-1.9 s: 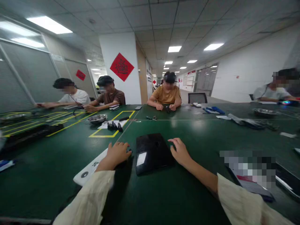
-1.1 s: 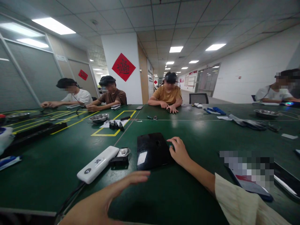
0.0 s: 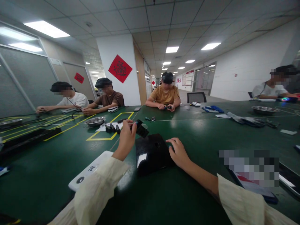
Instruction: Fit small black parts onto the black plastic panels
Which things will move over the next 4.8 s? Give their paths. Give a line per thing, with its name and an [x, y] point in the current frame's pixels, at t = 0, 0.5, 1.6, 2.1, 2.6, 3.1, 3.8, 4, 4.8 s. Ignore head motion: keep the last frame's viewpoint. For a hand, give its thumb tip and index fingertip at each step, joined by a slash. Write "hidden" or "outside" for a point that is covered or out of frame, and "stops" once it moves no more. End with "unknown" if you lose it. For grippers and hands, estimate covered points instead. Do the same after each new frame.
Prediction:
small black block part: [142, 130] [149, 140] [156, 135] [152, 138] [153, 142] [153, 142] [155, 139] [155, 139] [151, 138]
left hand: [134, 125]/[133, 123] [150, 140]/[143, 134] [141, 138]/[138, 136] [140, 139]/[139, 137] [140, 139]/[138, 137] [141, 142]/[139, 139] [152, 145]/[156, 149] [156, 148]/[158, 153] unknown
right hand: [171, 147]/[165, 142] [156, 146]/[154, 131] [153, 140]/[157, 129] [151, 139]/[150, 133] [167, 144]/[172, 148] [168, 144]/[172, 147] [164, 141]/[164, 147] [161, 144]/[161, 150] [157, 152]/[150, 142]

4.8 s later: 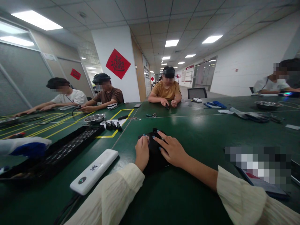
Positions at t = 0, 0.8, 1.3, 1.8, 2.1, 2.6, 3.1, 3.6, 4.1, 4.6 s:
glossy black plastic panel: [157, 153] [164, 151] [165, 151] [166, 146] [166, 143] [162, 144] [160, 145] [160, 144] [164, 144] [167, 142]
small black block part: [156, 134] [167, 131] [168, 132] [170, 136] [172, 139] [174, 144] [173, 145] [172, 145] [177, 149] [177, 148]
right hand: [162, 149]/[155, 139] [169, 137]/[166, 134] [169, 134]/[169, 131] unknown

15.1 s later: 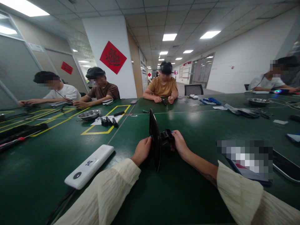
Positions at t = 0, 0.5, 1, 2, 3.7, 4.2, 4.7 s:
glossy black plastic panel: [155, 139] [155, 139] [156, 139] [155, 140] [155, 141] [155, 141] [152, 124]

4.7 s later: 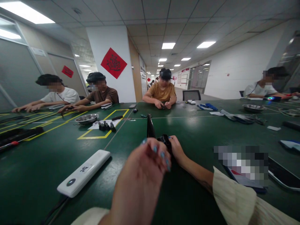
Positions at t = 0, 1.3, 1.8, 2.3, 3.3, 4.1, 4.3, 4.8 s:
glossy black plastic panel: [150, 129] [153, 146] stops
small black block part: [165, 141] [165, 147] stops

